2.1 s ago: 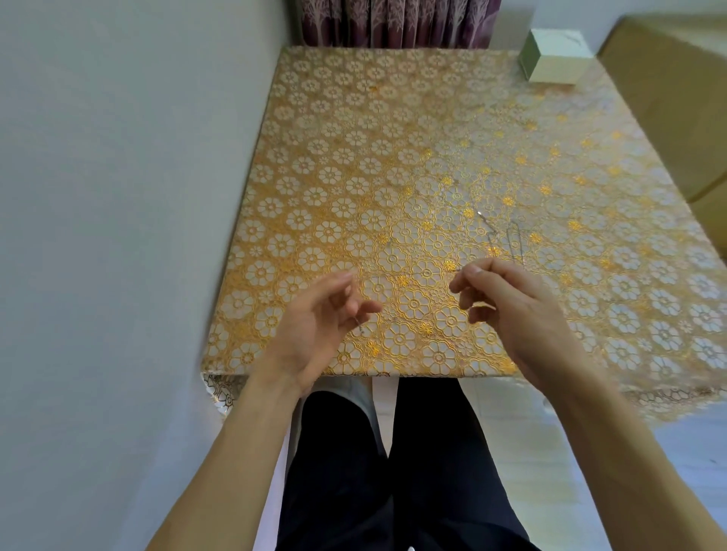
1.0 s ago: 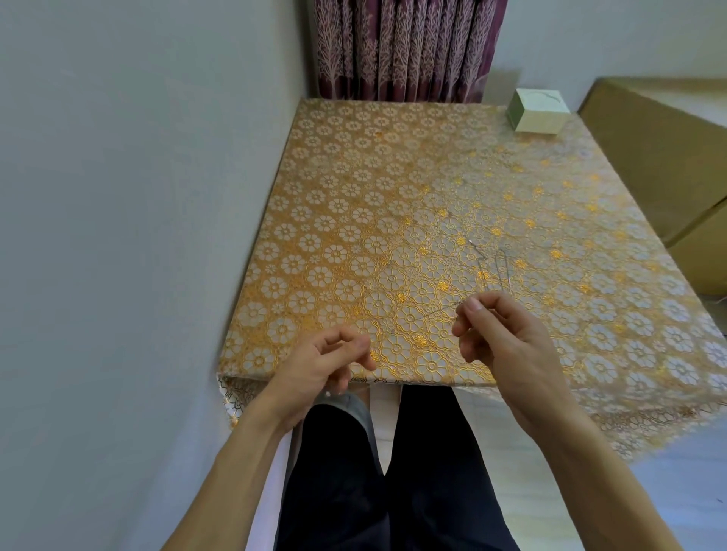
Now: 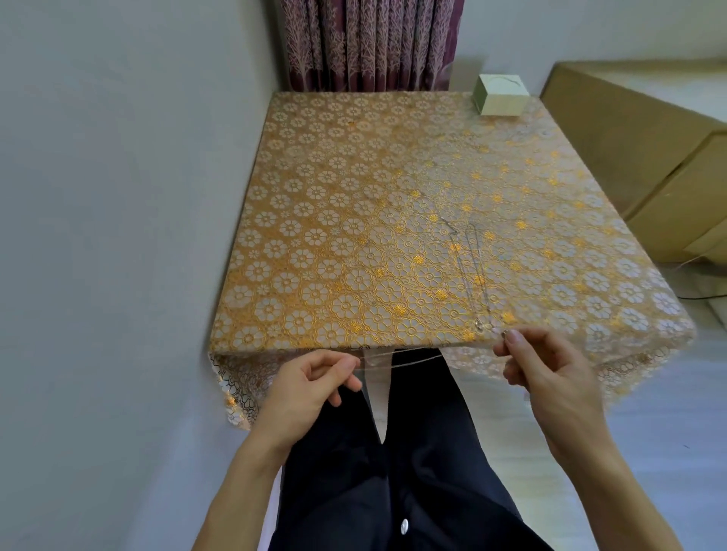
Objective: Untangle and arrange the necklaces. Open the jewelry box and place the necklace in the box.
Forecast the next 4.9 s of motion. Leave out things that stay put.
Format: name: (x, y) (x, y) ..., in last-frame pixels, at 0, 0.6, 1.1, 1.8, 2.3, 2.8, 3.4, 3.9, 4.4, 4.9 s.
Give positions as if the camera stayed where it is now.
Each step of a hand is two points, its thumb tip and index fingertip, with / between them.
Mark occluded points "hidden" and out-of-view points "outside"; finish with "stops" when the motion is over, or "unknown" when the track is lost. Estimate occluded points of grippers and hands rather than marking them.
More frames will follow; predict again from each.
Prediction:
thin silver necklace: (418, 356) (510, 453) outside outside outside outside (706, 19) (594, 52) (551, 99) (540, 119)
left hand: (351, 358)/(358, 362) (475, 426)/(478, 435) (701, 298)/(704, 306) outside outside outside (669, 33)/(666, 34) (584, 75)/(582, 73) (552, 111)/(553, 108) (542, 139)/(540, 141)
right hand: (512, 333)/(502, 337) (546, 461)/(543, 463) outside outside outside outside outside (601, 36)/(606, 37) (552, 89)/(553, 86) (539, 100)/(537, 100)

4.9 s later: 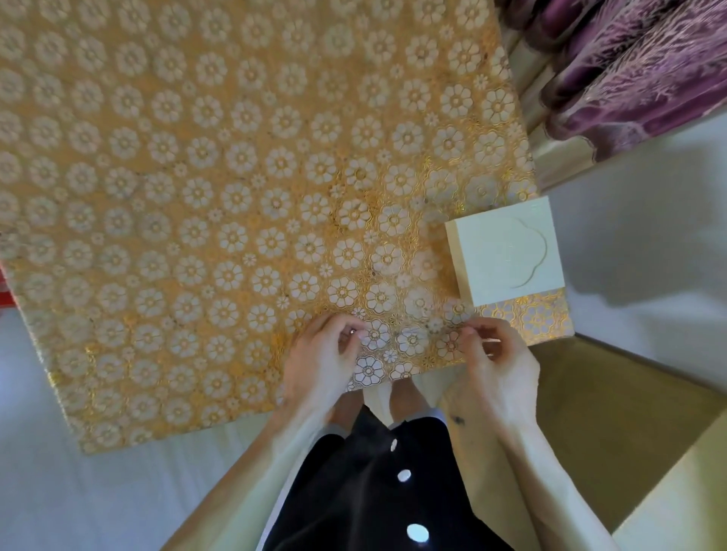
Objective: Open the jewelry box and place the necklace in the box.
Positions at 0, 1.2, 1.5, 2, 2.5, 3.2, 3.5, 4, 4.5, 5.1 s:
thin silver necklace: (413, 329) (432, 333) (432, 333) (432, 333) (432, 333) (432, 333) (432, 333) (396, 335) stops
left hand: (361, 330)/(362, 328) (472, 304)/(437, 217) (471, 300)/(437, 213) (479, 299)/(439, 220) (501, 301)/(440, 221) (371, 315)/(358, 268) (314, 355)/(300, 308) (346, 344)/(329, 324) (351, 343)/(341, 333) (350, 340)/(336, 338)
right hand: (472, 329)/(464, 325) (463, 258)/(475, 253) (470, 259)/(479, 251) (640, 231)/(624, 232) (630, 247)/(616, 259) (529, 326)/(537, 312) (450, 340)/(461, 316) (446, 342)/(451, 331) (451, 339)/(459, 327) (454, 335)/(455, 327)

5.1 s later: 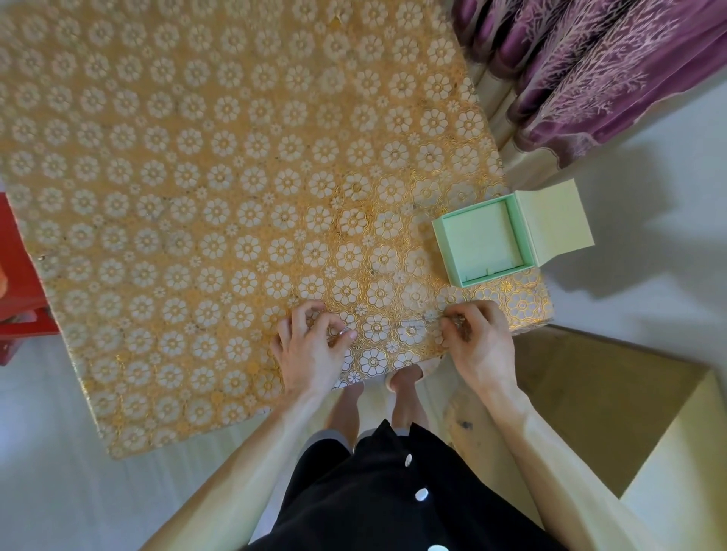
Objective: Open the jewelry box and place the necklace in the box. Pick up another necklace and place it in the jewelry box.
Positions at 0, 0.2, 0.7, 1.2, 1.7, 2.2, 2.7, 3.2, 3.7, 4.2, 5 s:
thin silver necklace: (400, 324) (400, 324) (400, 324) (409, 319) (428, 306) (437, 268) (492, 239) (509, 237) (524, 234) (506, 234) (506, 242)
left hand: (355, 333)/(342, 333) (356, 334)/(342, 333) (358, 332)/(343, 335) (356, 312)/(343, 315) (419, 292)/(418, 292) (408, 234)/(406, 236) (488, 205)/(476, 204) (506, 207)/(496, 193) (504, 203)/(501, 188) (502, 208)/(493, 191) (480, 220)/(486, 200)
right hand: (448, 323)/(448, 315) (448, 321)/(448, 315) (452, 317)/(454, 318) (472, 322)/(470, 327) (438, 318)/(445, 284) (452, 304)/(441, 339) (555, 334)/(534, 346) (561, 313)/(542, 297) (557, 263)/(551, 265) (525, 250)/(522, 246) (516, 273)/(515, 259)

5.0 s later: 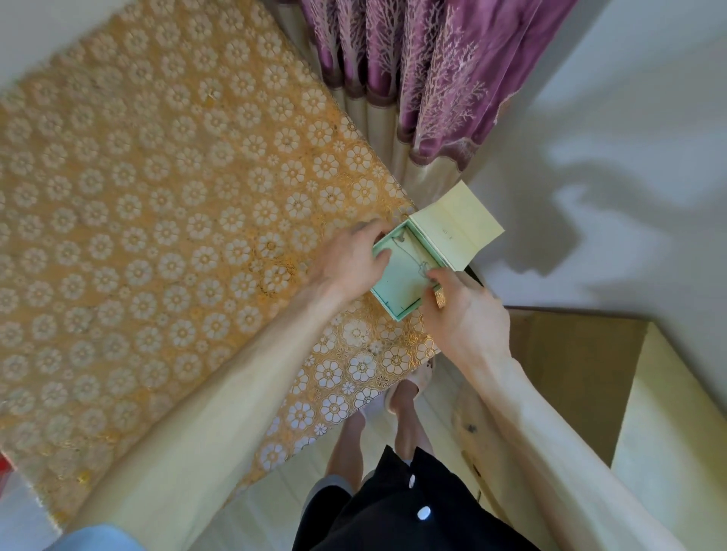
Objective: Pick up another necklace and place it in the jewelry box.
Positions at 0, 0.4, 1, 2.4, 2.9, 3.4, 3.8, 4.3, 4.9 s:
silver pendant necklace: hidden hidden hidden hidden outside outside outside (2, 368) outside
left hand: (387, 246)/(389, 225) (274, 412)/(276, 390) outside outside outside outside outside outside outside
right hand: (431, 289)/(429, 275) (400, 421)/(390, 401) outside outside outside outside outside outside outside

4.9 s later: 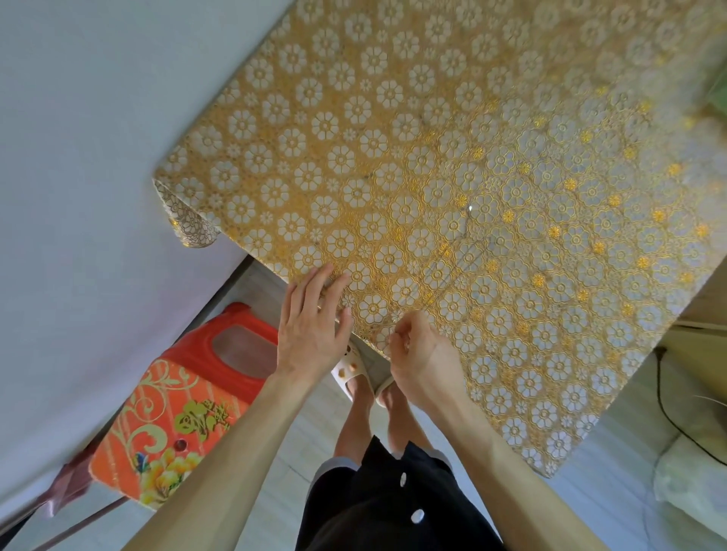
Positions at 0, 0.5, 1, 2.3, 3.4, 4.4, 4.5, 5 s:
silver pendant necklace: (449, 269) (464, 301) (651, 464) outside outside outside outside outside
left hand: (343, 307)/(340, 276) (359, 308)/(360, 294) (627, 483)/(624, 508) (574, 451)/(543, 464) outside outside outside outside
right hand: (397, 330)/(400, 335) (483, 335)/(468, 335) outside outside outside outside outside outside

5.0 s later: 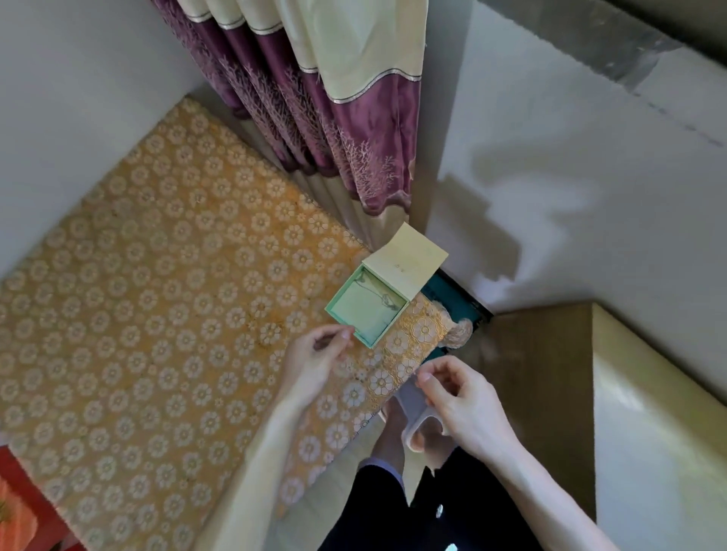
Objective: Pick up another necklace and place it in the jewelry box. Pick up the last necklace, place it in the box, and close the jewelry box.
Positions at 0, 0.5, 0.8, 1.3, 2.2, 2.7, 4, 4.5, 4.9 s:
silver pendant necklace: (384, 354) (370, 313) (373, 311) (370, 309) (365, 302) (364, 302) (371, 311) (371, 311) hidden
left hand: (346, 333)/(352, 327) (353, 288)/(354, 287) (353, 288)/(352, 282) (344, 292)/(345, 286) (347, 281)/(337, 286) (366, 307)/(344, 273) outside outside outside
right hand: (423, 375)/(419, 380) (408, 353)/(405, 356) (409, 347)/(407, 350) (390, 322)/(387, 323) (384, 311)/(382, 312) (386, 314)/(386, 315) outside outside outside

